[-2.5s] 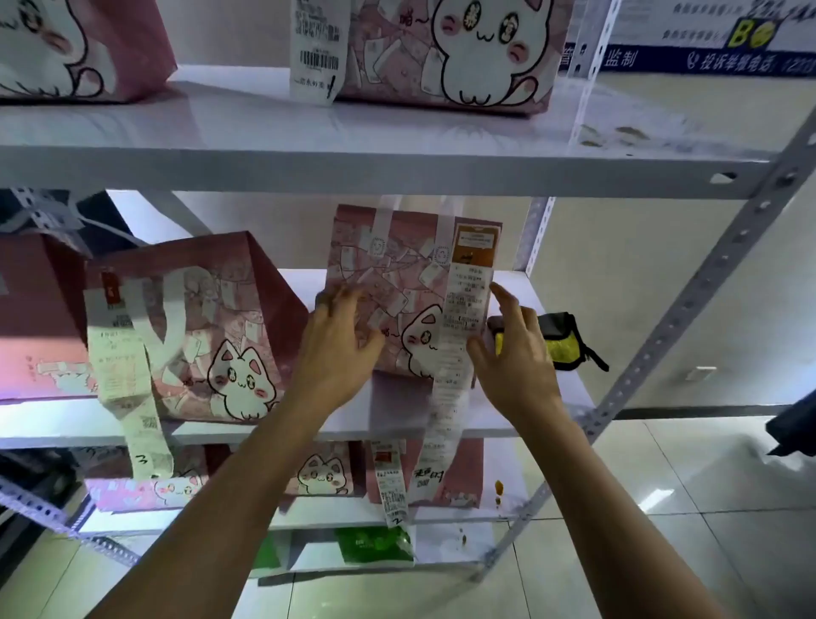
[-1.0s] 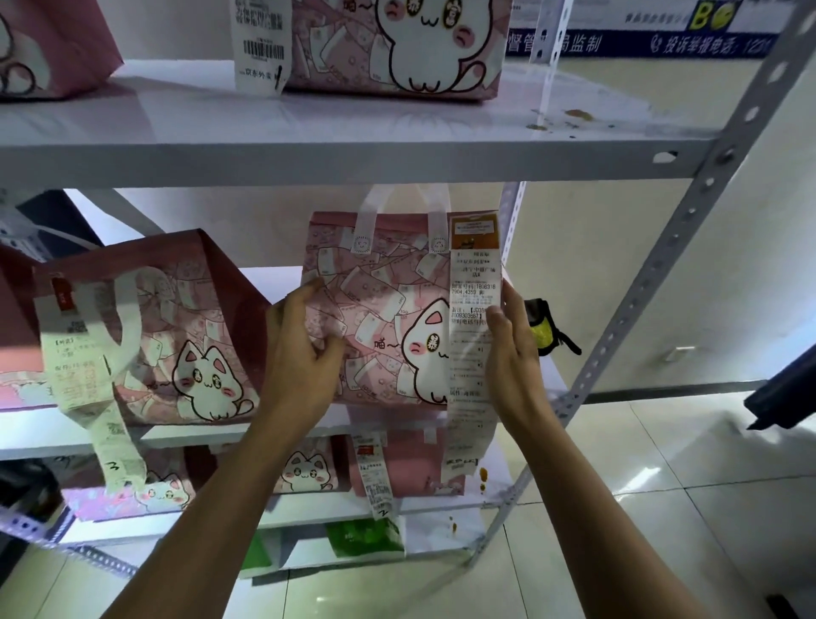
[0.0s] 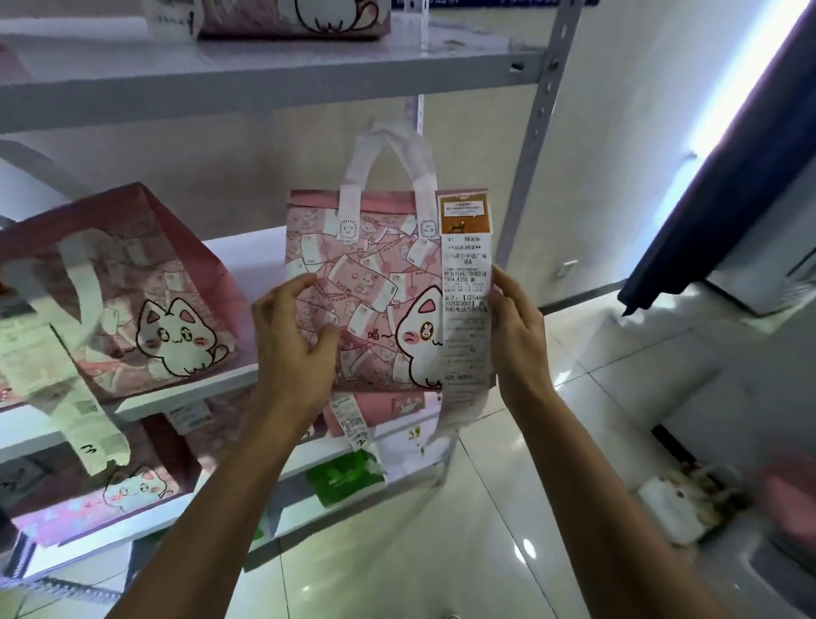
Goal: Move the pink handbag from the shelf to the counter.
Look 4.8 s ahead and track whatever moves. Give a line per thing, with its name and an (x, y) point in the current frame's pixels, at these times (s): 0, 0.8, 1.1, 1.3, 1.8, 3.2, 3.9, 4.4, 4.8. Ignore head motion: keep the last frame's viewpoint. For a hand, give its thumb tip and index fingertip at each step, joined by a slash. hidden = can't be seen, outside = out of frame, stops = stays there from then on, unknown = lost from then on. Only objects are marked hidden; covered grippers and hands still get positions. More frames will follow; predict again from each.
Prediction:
pink cat-print handbag with long receipt: (388, 291) (772, 394) outside outside outside outside outside outside outside
left hand: (335, 317)/(324, 273) (677, 387)/(688, 345) outside outside outside outside outside outside outside
right hand: (500, 296)/(477, 273) outside outside outside outside outside outside outside outside

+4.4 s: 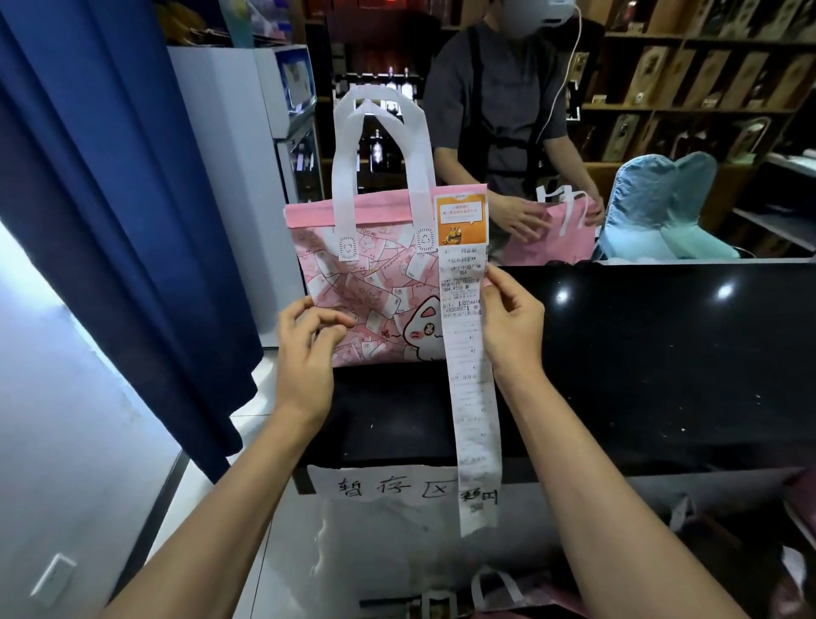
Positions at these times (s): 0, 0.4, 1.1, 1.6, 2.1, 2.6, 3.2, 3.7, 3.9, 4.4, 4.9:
pink cat-print handbag with long receipt: (390, 278) (401, 280) (403, 281) (399, 276) (411, 284) (412, 293) (420, 287) stops
left hand: (337, 326)/(356, 324) (343, 322)/(362, 324) (355, 346)/(364, 334) (359, 343)/(366, 335) (357, 335)/(368, 327) (361, 356)/(370, 353) (366, 344)/(376, 343) (360, 340)/(361, 331) (368, 361)/(366, 334) (381, 425)/(388, 403) outside/(307, 612)
right hand: (482, 279)/(476, 260) (490, 286)/(482, 268) (492, 303)/(493, 289) (491, 303)/(490, 291) (505, 303)/(503, 288) (505, 323)/(508, 308) (498, 314)/(505, 303) (501, 315)/(519, 297) (509, 331)/(533, 299) (470, 402)/(468, 366) (365, 549)/(342, 511)

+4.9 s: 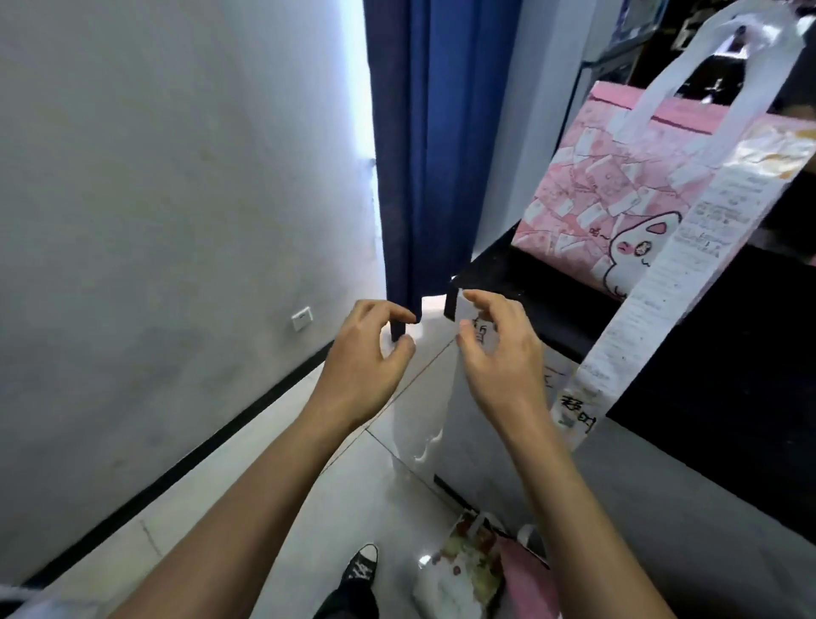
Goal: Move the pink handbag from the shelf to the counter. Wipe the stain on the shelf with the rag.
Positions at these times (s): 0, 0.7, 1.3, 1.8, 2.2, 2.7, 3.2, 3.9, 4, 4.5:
left hand: (408, 336)/(417, 321) outside unknown
right hand: (466, 322)/(465, 292) (13, 515)/outside unknown

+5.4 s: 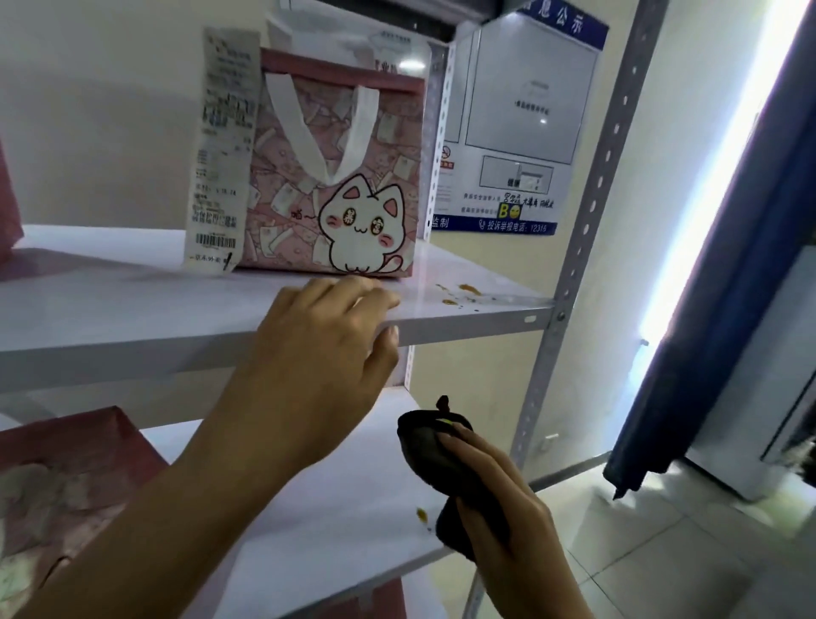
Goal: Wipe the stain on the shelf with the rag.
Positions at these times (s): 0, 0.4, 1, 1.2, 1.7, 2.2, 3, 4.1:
gray and yellow rag: (453, 479) (583, 357) (492, 297) (474, 308) (455, 280) (474, 279) (470, 304) (463, 287)
left hand: (390, 326)/(390, 306) (399, 354)/(378, 312) (404, 365)/(379, 321) (410, 359)/(380, 320) (411, 347)/(384, 320) (385, 332)/(380, 308) stops
right hand: (469, 499)/(444, 440) (583, 391)/(592, 311) (498, 302)/(467, 263) (480, 304)/(453, 298) (450, 265)/(442, 283) (466, 259)/(462, 278) (468, 286)/(436, 296) (468, 271)/(448, 283)

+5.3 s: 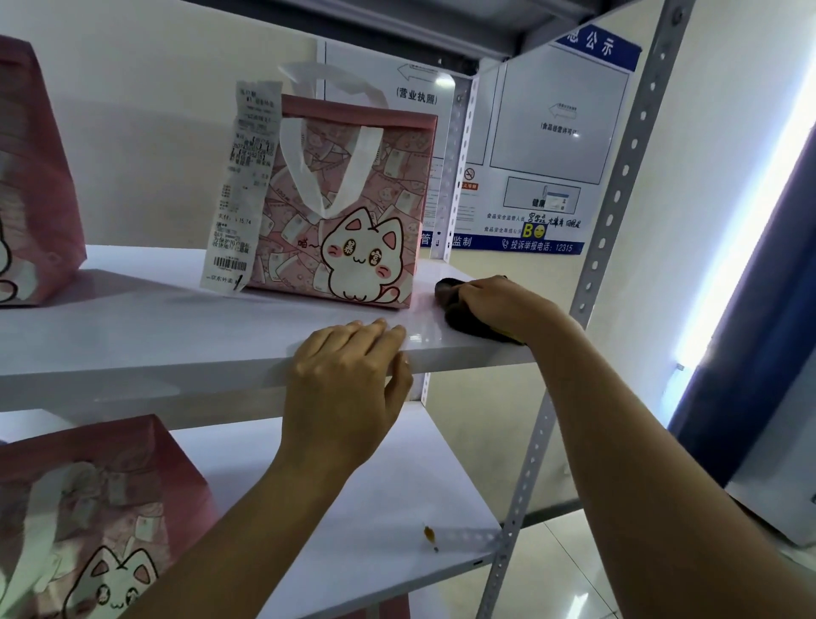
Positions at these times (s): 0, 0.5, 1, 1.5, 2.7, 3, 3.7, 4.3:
gray and yellow rag: (469, 309) (439, 308) (495, 327) (542, 395) (455, 529) (390, 536) (433, 548) (382, 524)
left hand: (398, 355)/(389, 331) (398, 355)/(390, 332) (395, 354)/(391, 336) (391, 399)/(384, 337) (346, 575)/(342, 535) (347, 576)/(337, 535) stops
right hand: (465, 294)/(466, 312) (435, 287)/(437, 310) (507, 314)/(489, 311) (565, 423)/(541, 373) (449, 541)/(448, 514) (380, 555)/(381, 518) (425, 574)/(422, 532) (369, 544)/(371, 500)

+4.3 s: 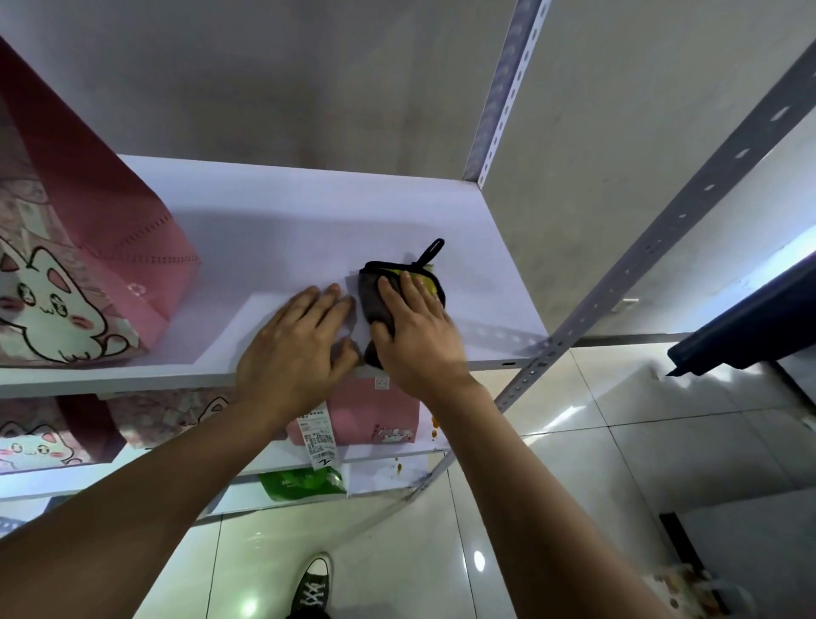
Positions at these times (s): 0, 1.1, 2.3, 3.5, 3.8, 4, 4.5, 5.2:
gray and yellow rag: (399, 300) (419, 265) (404, 290) (471, 337) (470, 345) (473, 363) (478, 493) (432, 454)
left hand: (348, 340)/(340, 300) (344, 340)/(340, 299) (347, 339)/(341, 299) (343, 368)/(338, 319) (329, 433)/(331, 361) (338, 481)/(351, 414) (359, 531)/(372, 481) (377, 521)/(384, 470)
right hand: (379, 317)/(389, 272) (399, 276)/(411, 242) (390, 299)/(397, 259) (451, 362)/(462, 317) (460, 374)/(462, 328) (473, 398)/(470, 343) (481, 517)/(482, 473) (422, 480)/(427, 442)

